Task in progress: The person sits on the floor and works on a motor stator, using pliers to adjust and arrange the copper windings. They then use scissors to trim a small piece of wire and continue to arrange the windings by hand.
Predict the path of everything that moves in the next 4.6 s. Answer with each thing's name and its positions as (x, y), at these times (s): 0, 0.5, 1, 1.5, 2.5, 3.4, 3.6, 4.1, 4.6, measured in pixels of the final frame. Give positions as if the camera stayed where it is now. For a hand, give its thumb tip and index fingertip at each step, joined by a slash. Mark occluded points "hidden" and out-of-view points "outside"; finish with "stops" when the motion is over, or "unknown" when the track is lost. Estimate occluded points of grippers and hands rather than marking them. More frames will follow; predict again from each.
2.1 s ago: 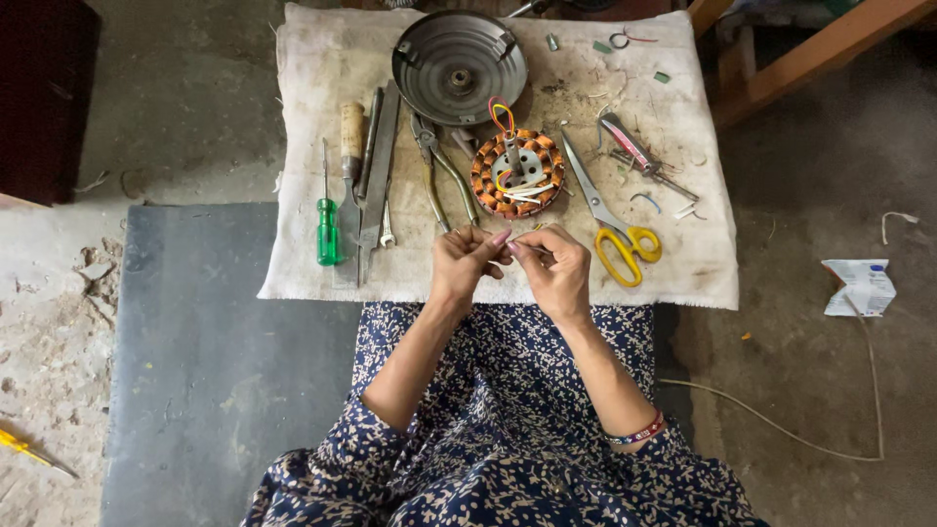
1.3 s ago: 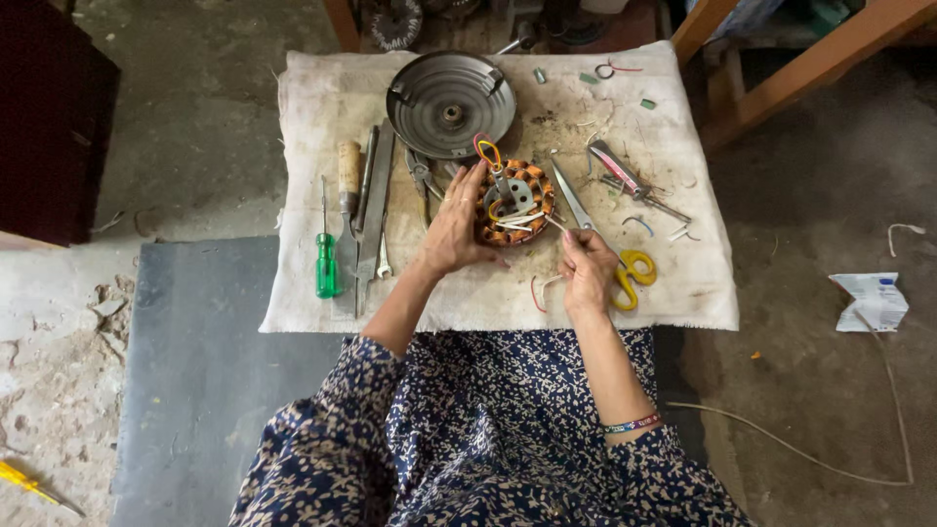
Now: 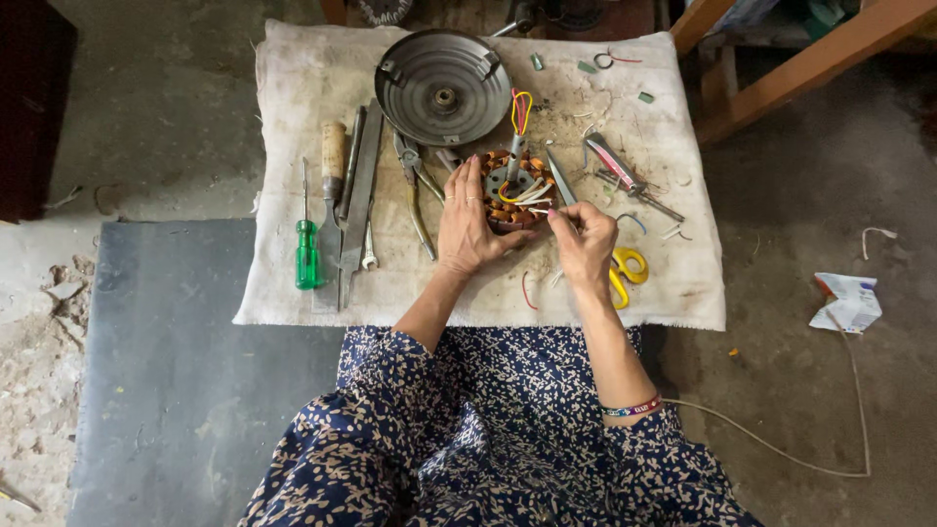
long curved white insulation sleeve: (559, 277) (559, 277) (559, 277) (559, 277) hidden hidden (592, 277) (583, 283) (537, 252)
left hand: (531, 234)/(471, 154) (534, 233)/(472, 156) (534, 235)/(473, 156) (538, 233)/(476, 155) (512, 201)/(519, 210) (531, 214)/(537, 217) (534, 213)/(541, 213) (514, 201)/(524, 211) (532, 229)/(535, 230)
right hand: (553, 212)/(556, 217) (551, 212)/(555, 218) (546, 215)/(546, 221) (545, 214)/(545, 221) (626, 155)/(621, 161) (598, 199)/(602, 197) (573, 218)/(576, 219) (570, 211)/(572, 218) (553, 208)/(555, 216)

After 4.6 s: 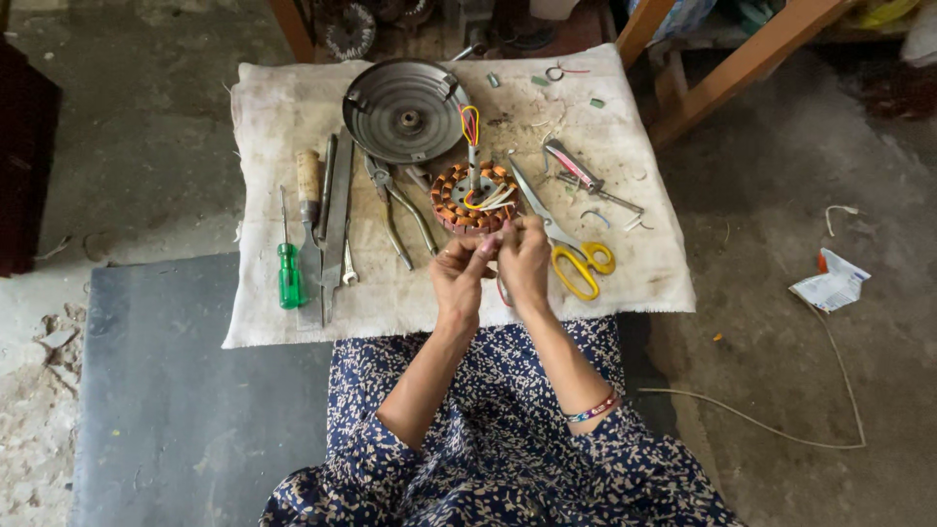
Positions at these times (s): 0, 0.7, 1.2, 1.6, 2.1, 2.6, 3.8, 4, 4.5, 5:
yellow-handled scissors: (556, 236) (556, 236) (560, 240) (561, 251) (586, 282) (581, 304) (589, 306) (592, 301) (577, 299) (570, 287)
long curved white insulation sleeve: (495, 263) (497, 273) (499, 280) (506, 237) (520, 232) (524, 226) (544, 230) (543, 236) (542, 232) (537, 241)
left hand: (488, 242)/(492, 244) (490, 247)/(490, 253) (484, 249)/(485, 264) (515, 242)/(514, 256) (528, 230)/(527, 245) (529, 228)/(526, 245) (547, 233)/(544, 240) (546, 239)/(542, 247) stops
right hand: (508, 222)/(512, 230) (501, 232)/(509, 239) (575, 276)/(579, 251) (573, 282)/(582, 251) (598, 314)/(593, 287) (573, 348)/(584, 311) (582, 343)/(586, 318) (584, 337)/(589, 315) (570, 334)/(579, 310) (560, 304)/(569, 301)

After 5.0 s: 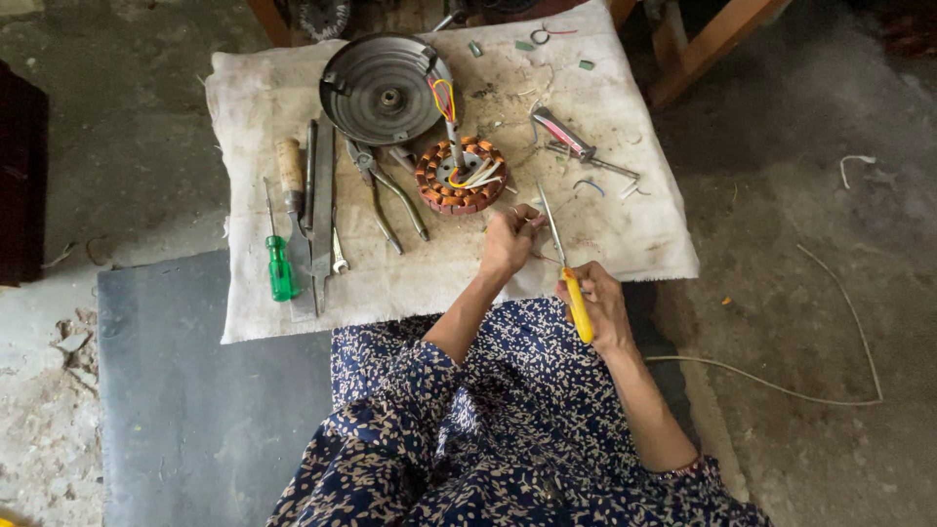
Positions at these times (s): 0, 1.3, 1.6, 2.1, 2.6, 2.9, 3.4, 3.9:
yellow-handled scissors: (565, 268) (558, 268) (593, 251) (586, 192) (575, 203) stops
long curved white insulation sleeve: (533, 221) (527, 225) (524, 224) (520, 223) (515, 222) (511, 258) (498, 261) (495, 266)
left hand: (539, 223)/(541, 223) (534, 224)/(539, 218) (533, 219)/(533, 222) (528, 214)/(520, 209) (519, 226)/(524, 225) (502, 225)/(506, 224) (503, 229)/(506, 233) (505, 236)/(511, 241)
right hand: (557, 285)/(568, 282) (545, 283)/(561, 288) (588, 272)/(596, 272) (573, 200)/(581, 198) (542, 209)/(558, 205) (536, 209)/(549, 212) (533, 226)/(535, 219) (539, 235)/(531, 229)

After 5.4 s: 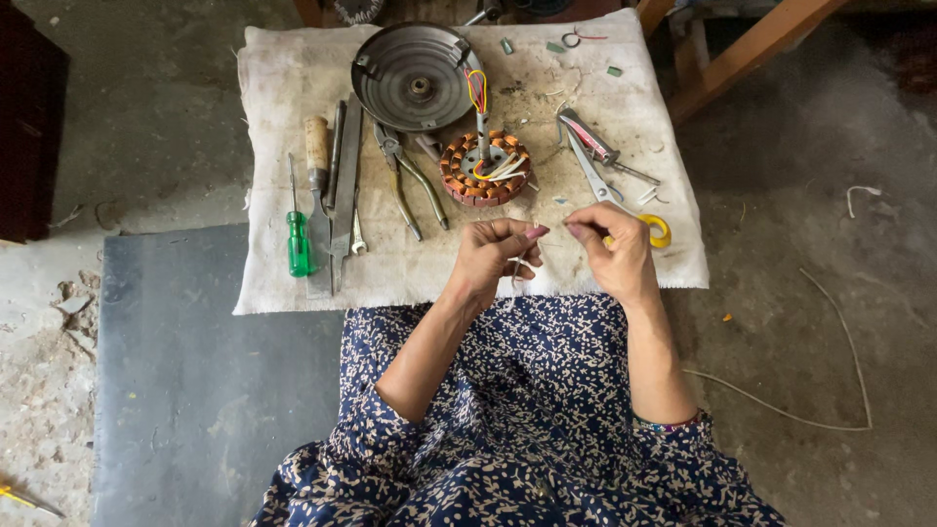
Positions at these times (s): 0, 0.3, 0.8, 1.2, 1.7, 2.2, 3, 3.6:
long curved white insulation sleeve: (521, 262) (519, 259) (539, 240) (529, 259) (531, 269) (532, 273) (533, 272) (565, 275)
left hand: (533, 232)/(540, 235) (537, 234)/(540, 235) (537, 253)/(538, 241) (530, 238)/(532, 241) (529, 232)/(528, 239) (525, 236)/(528, 240) (509, 227)/(517, 253) (461, 223)/(465, 232)
right hand: (573, 226)/(570, 221) (552, 225)/(548, 217) (542, 229)/(544, 237) (538, 229)/(538, 236) (544, 232)/(538, 248) (546, 225)/(545, 231) (556, 219)/(557, 229) (573, 208)/(578, 213)

